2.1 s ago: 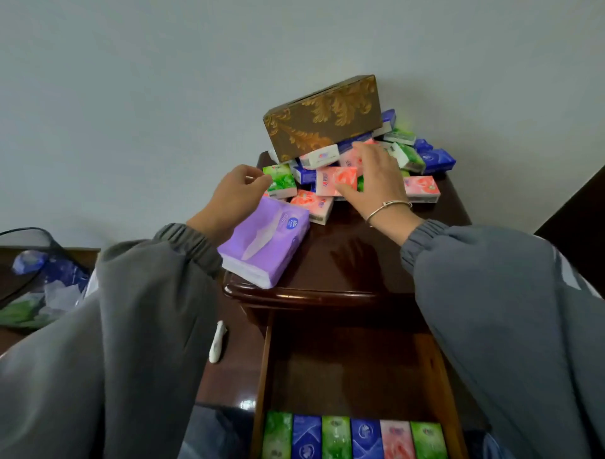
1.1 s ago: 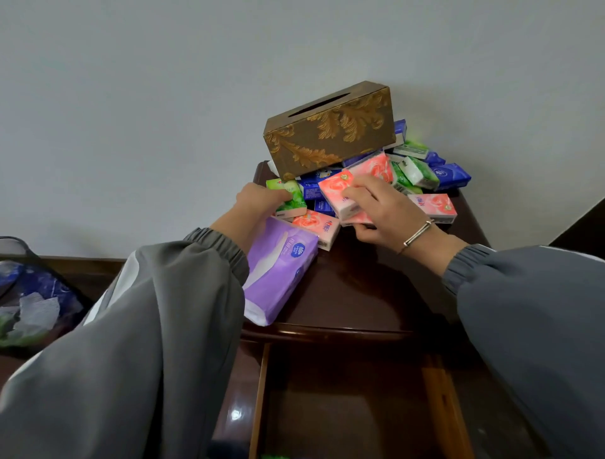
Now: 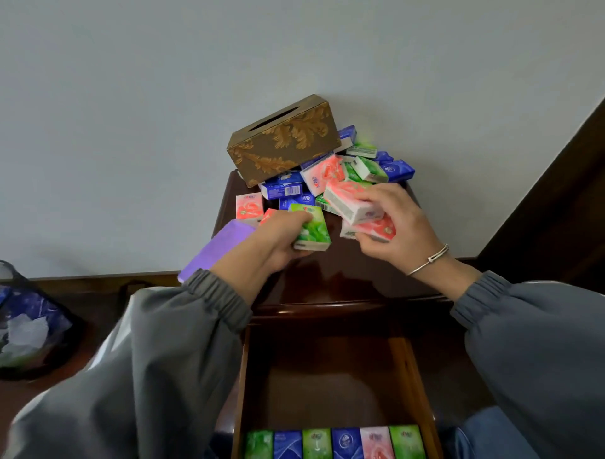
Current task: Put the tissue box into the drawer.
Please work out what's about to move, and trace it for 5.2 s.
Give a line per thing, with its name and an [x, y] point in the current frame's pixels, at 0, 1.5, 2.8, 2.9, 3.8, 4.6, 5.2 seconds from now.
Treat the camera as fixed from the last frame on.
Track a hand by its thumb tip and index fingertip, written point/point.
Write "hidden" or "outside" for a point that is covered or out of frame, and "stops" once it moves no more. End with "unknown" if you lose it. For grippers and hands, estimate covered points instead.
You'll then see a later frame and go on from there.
green pocket tissue pack: [310, 227] [322, 273] [349, 319] [348, 337] [330, 406] [275, 396] [263, 405]
green pocket tissue pack: [326, 203] [326, 203] [382, 329] [382, 351] [353, 421] [287, 387] hidden
pair of pink pocket tissue packs: [359, 210] [324, 244] [319, 318] [317, 338] [240, 392] [225, 411] [231, 410]
left hand: [311, 217]/[317, 220] [338, 232]/[332, 228] [320, 314]/[341, 299] [318, 335]/[341, 318] [238, 390]/[251, 386] [222, 404]/[229, 406] [227, 403]/[233, 402]
right hand: [360, 232]/[359, 195] [347, 215]/[323, 213] [357, 354]/[368, 295] [353, 378]/[363, 322] [328, 404]/[327, 394] [274, 394]/[287, 383] [270, 416]/[267, 408]

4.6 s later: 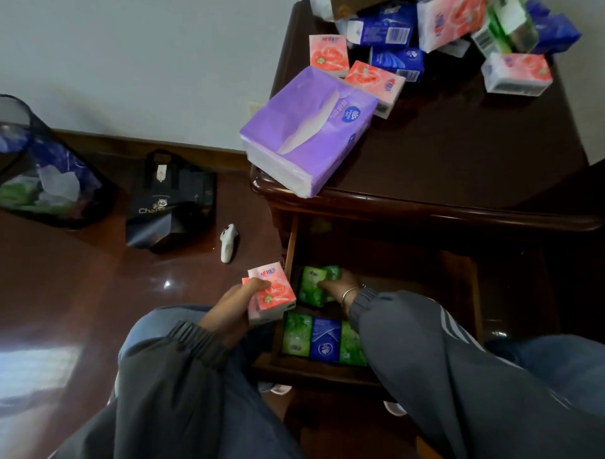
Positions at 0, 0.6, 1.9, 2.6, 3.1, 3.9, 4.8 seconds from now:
green pocket tissue pack: [314, 286] [304, 292] stops
pair of pink pocket tissue packs: [270, 292] [275, 291] [405, 327] [415, 309] [412, 309] [410, 309] [406, 306]
left hand: [269, 285]/[277, 288] [275, 286]/[277, 285] [420, 308]/[406, 298] [304, 286]/[285, 276] [307, 286]/[285, 275] [306, 287]/[286, 276] [349, 60]/[340, 28]
right hand: [314, 284]/[325, 277] [310, 302]/[306, 295] [413, 307]/[404, 304] [417, 290]/[407, 286] [405, 295]/[409, 299] [399, 302]/[406, 280] [527, 108]/[525, 89]

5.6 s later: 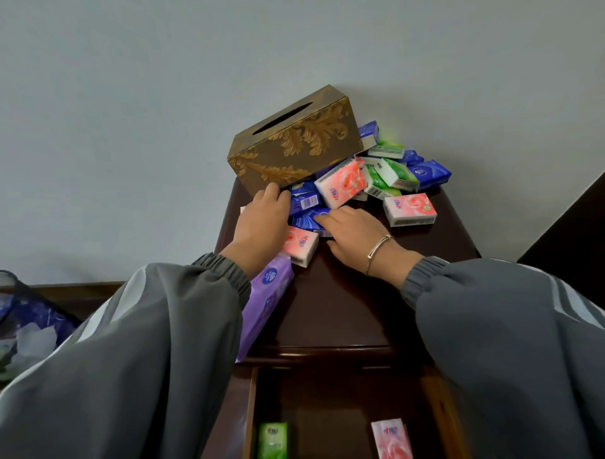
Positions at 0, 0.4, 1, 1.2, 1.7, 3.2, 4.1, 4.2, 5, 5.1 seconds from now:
blue pocket tissue pack: [302, 198] [310, 211] [296, 216] [313, 243] [344, 363] [236, 294] [242, 298] [243, 299] hidden hidden
blue pocket tissue pack: [310, 221] [342, 242] [370, 242] [398, 250] [366, 341] [245, 274] [249, 275] [249, 276] [255, 274] [255, 274]
pink pocket tissue pack: [300, 245] [300, 245] [300, 245] [300, 245] [300, 245] [427, 200] [419, 229] [405, 234] [389, 253] [389, 256]
pink pocket tissue pack: [410, 209] [410, 209] [410, 209] [410, 209] [410, 209] [410, 209] [396, 245] [396, 250] [393, 242] [395, 244]
left hand: [290, 215]/[288, 190] [300, 216]/[297, 198] [285, 195]/[278, 194] [301, 216]/[308, 219] [341, 305]/[373, 326] [244, 260]/[241, 258] [249, 262]/[251, 259] [249, 262]/[250, 259] [253, 265]/[250, 263] [253, 264]/[249, 264]
right hand: [327, 235]/[315, 210] [349, 263]/[352, 241] [368, 258]/[382, 227] [403, 280]/[411, 226] [372, 380]/[380, 310] [427, 214]/[424, 193] [411, 220]/[413, 217] [397, 225]/[400, 222] [383, 256]/[402, 227] [382, 267]/[398, 231]

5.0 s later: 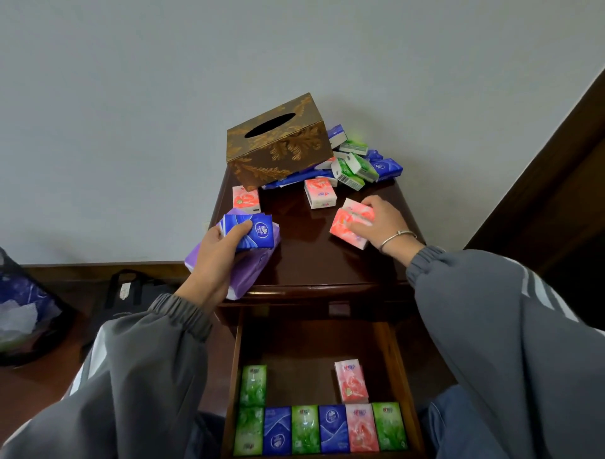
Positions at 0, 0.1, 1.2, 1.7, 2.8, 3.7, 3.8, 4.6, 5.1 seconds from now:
blue pocket tissue pack: hidden hidden [358, 383] [343, 376] [268, 373] hidden hidden hidden hidden
blue pocket tissue pack: [249, 231] [250, 230] [332, 409] [311, 388] [285, 378] hidden hidden [291, 378] [276, 363]
pink pocket tissue pack: [352, 222] [352, 224] [347, 325] [326, 325] [341, 365] [345, 366] [338, 365] [318, 377] [323, 379]
pink pocket tissue pack: [355, 216] [357, 217] [328, 320] [310, 329] hidden hidden [345, 385] hidden hidden
left hand: [249, 220]/[245, 223] [250, 218]/[245, 222] [326, 367]/[348, 345] [314, 360]/[330, 347] [288, 374]/[265, 358] [296, 382]/[300, 365] [296, 381]/[297, 364] [294, 375]/[299, 348] [328, 380]/[323, 351]
right hand: [347, 224]/[362, 204] [345, 232]/[359, 207] [327, 284]/[331, 306] [325, 335]/[322, 334] [340, 365]/[339, 364] [347, 367]/[345, 363] [338, 366]/[340, 359] [321, 375]/[324, 364] [346, 369]/[362, 348]

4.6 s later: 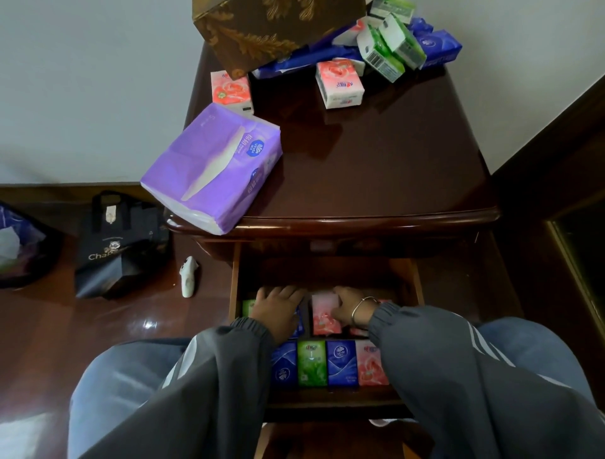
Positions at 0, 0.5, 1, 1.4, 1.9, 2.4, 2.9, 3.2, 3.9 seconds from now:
pair of pink pocket tissue packs: [363, 327] [371, 317] [362, 315] [356, 308] [363, 317] [363, 316] [353, 315] [343, 315] [336, 318]
blue pocket tissue pack: [298, 322] [279, 309] stops
pink pocket tissue pack: [326, 313] [331, 316] [336, 322] [317, 319] [324, 316] [330, 319] [320, 318] [320, 318] [311, 319]
left hand: [299, 311]/[305, 283] [337, 317]/[332, 286] [331, 315]/[343, 291] [312, 312]/[326, 292] [318, 313]/[317, 287] [333, 329]/[333, 304] [322, 319]/[328, 288] [312, 317]/[320, 284] [313, 322]/[314, 293]
right hand: [329, 312]/[333, 299] [358, 307]/[377, 284] [365, 312]/[378, 294] [362, 308]/[366, 295] [367, 307]/[366, 292] [360, 322]/[361, 304] [350, 319]/[353, 299] [341, 317]/[350, 299] [339, 325]/[336, 320]

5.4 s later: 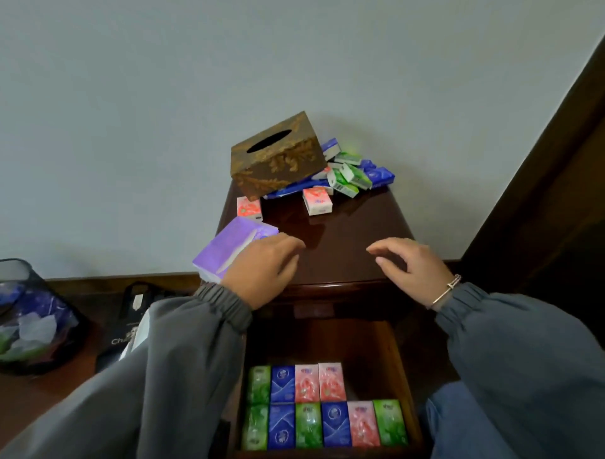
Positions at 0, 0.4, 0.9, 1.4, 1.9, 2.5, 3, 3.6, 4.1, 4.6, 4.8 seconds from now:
brown and gold tissue box: [277, 156] [277, 156] [283, 158] [274, 134] [322, 184] [369, 367] [327, 357] [316, 350] [304, 348] [306, 348] [306, 344]
left hand: [295, 254]/[302, 246] [243, 204]/[235, 208] [275, 174]/[262, 144] [268, 161]/[257, 129] [299, 231]/[295, 181] [354, 454]/[330, 365] [241, 392]/[220, 390] [238, 411]/[238, 406] stops
right hand: [379, 262]/[368, 252] [323, 219]/[322, 203] [312, 217]/[315, 193] [315, 216]/[320, 187] [460, 169]/[411, 184] [431, 382]/[411, 376] [352, 344]/[362, 364] [334, 325]/[339, 343] [324, 318]/[333, 335] [325, 340]/[329, 339] [329, 329]/[336, 334]

